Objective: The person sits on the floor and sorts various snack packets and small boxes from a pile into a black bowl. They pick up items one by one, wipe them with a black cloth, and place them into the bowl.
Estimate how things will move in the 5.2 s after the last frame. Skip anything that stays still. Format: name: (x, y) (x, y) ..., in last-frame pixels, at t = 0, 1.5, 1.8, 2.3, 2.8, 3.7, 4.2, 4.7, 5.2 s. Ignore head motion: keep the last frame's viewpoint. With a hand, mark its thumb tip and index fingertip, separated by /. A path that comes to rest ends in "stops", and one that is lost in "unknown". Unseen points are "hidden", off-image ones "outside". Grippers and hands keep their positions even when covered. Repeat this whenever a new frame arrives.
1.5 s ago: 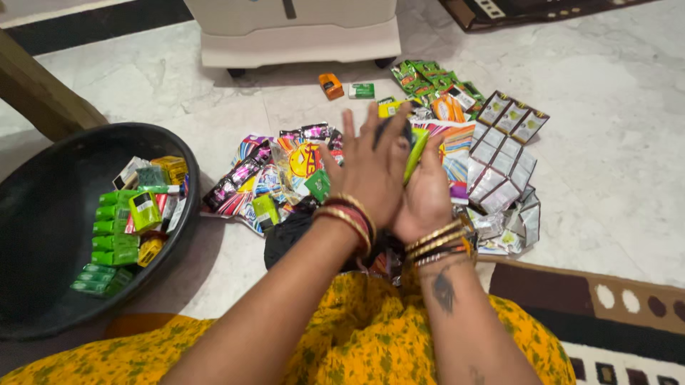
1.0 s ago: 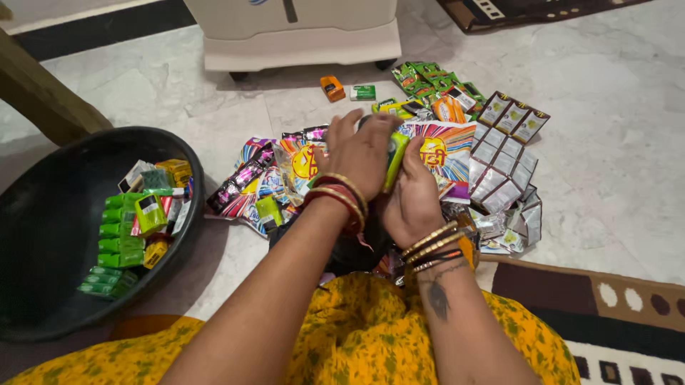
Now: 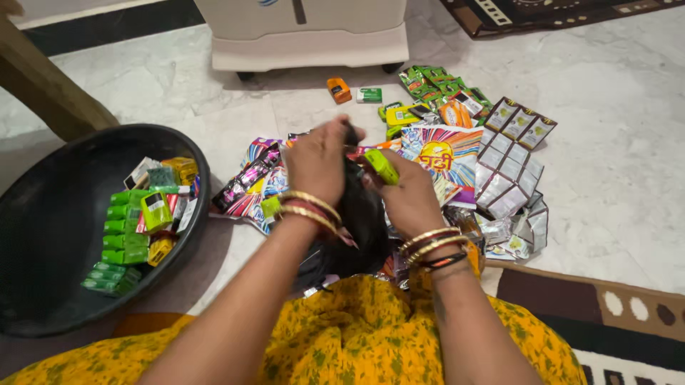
black cloth: (355, 219) (367, 218) (372, 219) (320, 239) (320, 239) (289, 235) (313, 233) (309, 246) (295, 245)
lime green Margo soap bar: (380, 166) hidden hidden (357, 170) (172, 180) (185, 190) stops
lime green Margo soap bar: (272, 206) (272, 206) (272, 206) hidden hidden (264, 210) (332, 189) (370, 195) (372, 179)
left hand: (336, 124)/(351, 127) (402, 165)/(399, 144) (404, 178)/(406, 158) (334, 192)/(327, 153) (174, 182)/(151, 169) (273, 224)/(260, 198) (315, 162)/(312, 162) (335, 191)/(326, 195) (367, 168)/(367, 137)
right hand: (367, 180)/(365, 162) (404, 153)/(390, 150) (411, 153)/(389, 156) (356, 170)/(364, 157) (204, 190)/(223, 175) (309, 203)/(309, 192) (342, 172)/(357, 186) (391, 162)/(368, 167) (425, 147)/(359, 145)

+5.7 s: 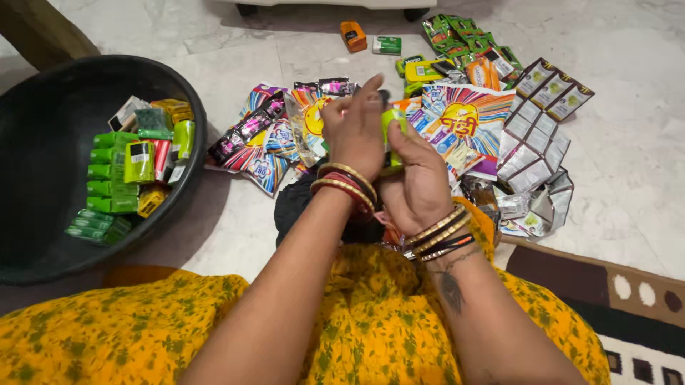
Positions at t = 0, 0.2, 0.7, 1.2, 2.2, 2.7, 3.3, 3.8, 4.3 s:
black cloth: (310, 209) (315, 200) (326, 199) (326, 196) (332, 198) (377, 196) (384, 194) (364, 176) (363, 159)
lime green Margo soap bar: (393, 137) (397, 138) (411, 137) (428, 135) (443, 125) (430, 131) (414, 135) (405, 131) (436, 138)
left hand: (374, 102)/(376, 80) (336, 114)/(323, 115) (433, 136)/(428, 89) (407, 124)/(413, 86) (428, 96)/(427, 61) (380, 135)/(380, 121) (401, 135)/(411, 116) (371, 85)/(358, 75) (331, 85)/(324, 104)
right hand: (398, 119)/(373, 104) (416, 117)/(384, 114) (421, 117)/(404, 83) (491, 105)/(406, 86) (494, 100)/(407, 80) (407, 119)/(406, 102) (406, 144)/(406, 122) (374, 149)/(379, 129) (457, 91)/(435, 110)

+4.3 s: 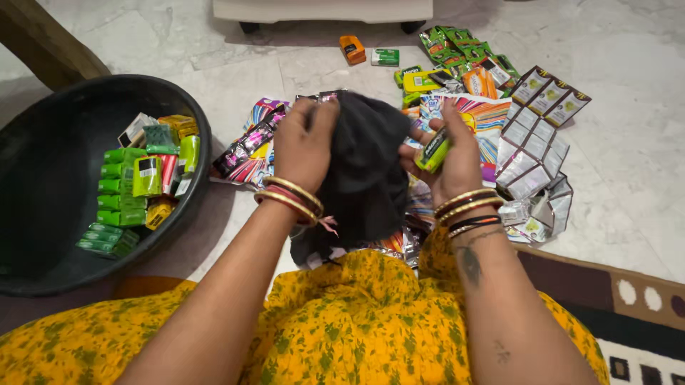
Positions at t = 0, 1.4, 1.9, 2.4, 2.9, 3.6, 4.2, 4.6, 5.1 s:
black cloth: (362, 171) (348, 216) (329, 207) (357, 179) (350, 217) (346, 205) (290, 213) stops
lime green Margo soap bar: (432, 151) (396, 147) (415, 140) (391, 132) (398, 144) (378, 145) (270, 152) (139, 155) (169, 165)
bright green soap multipack: (120, 187) (120, 187) (120, 187) (120, 187) (120, 187) (120, 187) (120, 187) (120, 187) (118, 162)
left hand: (333, 102)/(326, 119) (378, 107)/(368, 131) (399, 140)/(378, 137) (341, 82)/(335, 96) (388, 89)/(384, 107) (349, 89)/(353, 122) (263, 140)/(267, 132) (158, 159)/(141, 150) (180, 195)/(150, 158)
right hand: (453, 106)/(433, 124) (389, 128)/(376, 125) (417, 123)/(416, 117) (407, 127)/(400, 125) (409, 123)/(391, 137) (394, 130)/(375, 149) (293, 148)/(292, 137) (197, 169)/(211, 149) (207, 220)/(193, 178)

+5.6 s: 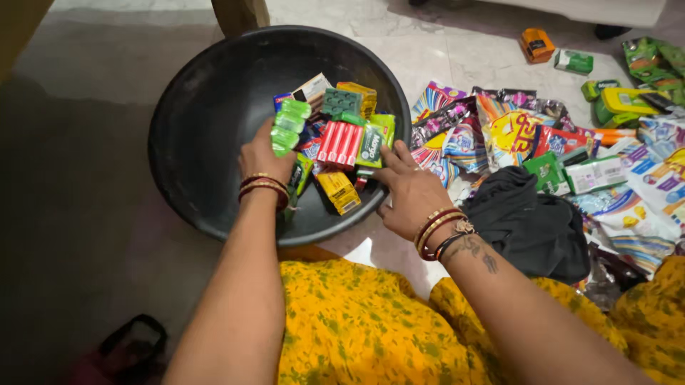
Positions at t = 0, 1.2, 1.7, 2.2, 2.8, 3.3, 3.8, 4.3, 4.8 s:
black cloth: (527, 227) (527, 227) (527, 227) (527, 227) (565, 254) (679, 263) (679, 271) outside (681, 269)
lime green Margo soap bar: (371, 145) (371, 145) (370, 173) stops
bright green soap multipack: (288, 128) (335, 209) stops
left hand: (294, 148)/(276, 115) (352, 167)/(349, 124) (326, 161)/(334, 126) (443, 175)/(454, 160) (511, 209)/(513, 186) outside outside outside outside
right hand: (385, 209)/(375, 176) (379, 210)/(375, 174) (395, 199)/(381, 169) (486, 194)/(498, 155) (559, 214)/(566, 169) outside outside outside outside

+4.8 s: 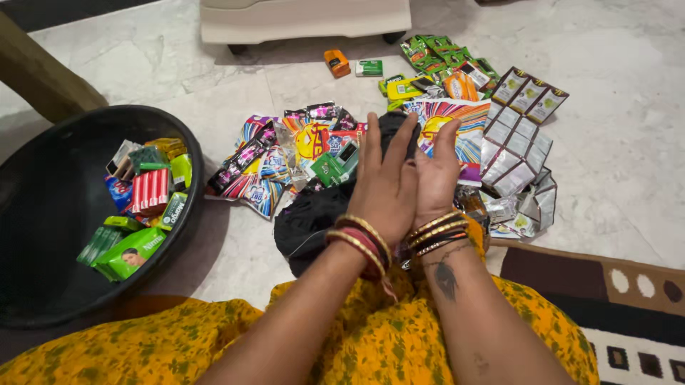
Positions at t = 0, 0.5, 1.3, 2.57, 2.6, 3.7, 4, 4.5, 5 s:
black cloth: (326, 214) (322, 221) (312, 218) (375, 187) (379, 187) (329, 195) (333, 190) (351, 218) (331, 209)
green and white soap box: hidden (383, 173) hidden hidden hidden hidden hidden (384, 146) (376, 154)
left hand: (407, 163)/(407, 114) (368, 121)/(370, 118) (397, 150)/(391, 117) (386, 166)/(366, 103) (380, 168)/(358, 104) (409, 161)/(403, 128) (406, 138)/(376, 110) (378, 114)/(351, 123) (396, 129)/(384, 119)
right hand: (460, 118)/(403, 111) (380, 143)/(356, 133) (436, 124)/(366, 124) (403, 133)/(390, 131) (404, 130)/(396, 129) (449, 112)/(393, 110) (452, 114)/(383, 113) (383, 137)/(381, 128) (425, 119)/(389, 118)

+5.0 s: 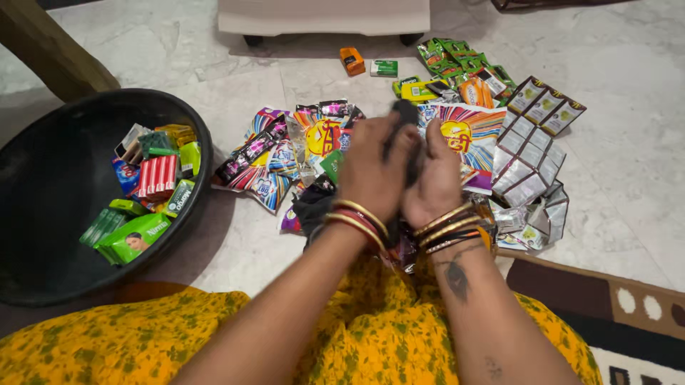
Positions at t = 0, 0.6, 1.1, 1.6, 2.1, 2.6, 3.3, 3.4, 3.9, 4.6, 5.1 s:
black cloth: (337, 209) (339, 226) (300, 240) (300, 240) (300, 240) (322, 233) (270, 222) (282, 223) (322, 233) (319, 215) (317, 204)
green and white soap box: (386, 154) (376, 165) (297, 176) (175, 190) stops
green soap box: (333, 166) (333, 166) (333, 166) (333, 166) (333, 166) (330, 162) (362, 137) (357, 138) (382, 132) hidden hidden
left hand: (408, 129)/(395, 118) (366, 113)/(352, 128) (314, 149)/(312, 149) (165, 183)/(161, 178) (202, 170)/(201, 162) (333, 209)/(323, 191) (355, 151)/(345, 112) (353, 135)/(342, 98) (371, 120)/(377, 89) (413, 167)/(423, 127) (409, 151)/(398, 113)
right hand: (438, 120)/(400, 117) (393, 135)/(366, 145) (311, 157)/(302, 150) (289, 175)/(286, 171) (355, 155)/(351, 153) (338, 168)/(345, 147) (391, 123)/(348, 122) (399, 124)/(354, 131) (422, 111)/(364, 104) (421, 121)/(395, 116) (434, 115)/(390, 108)

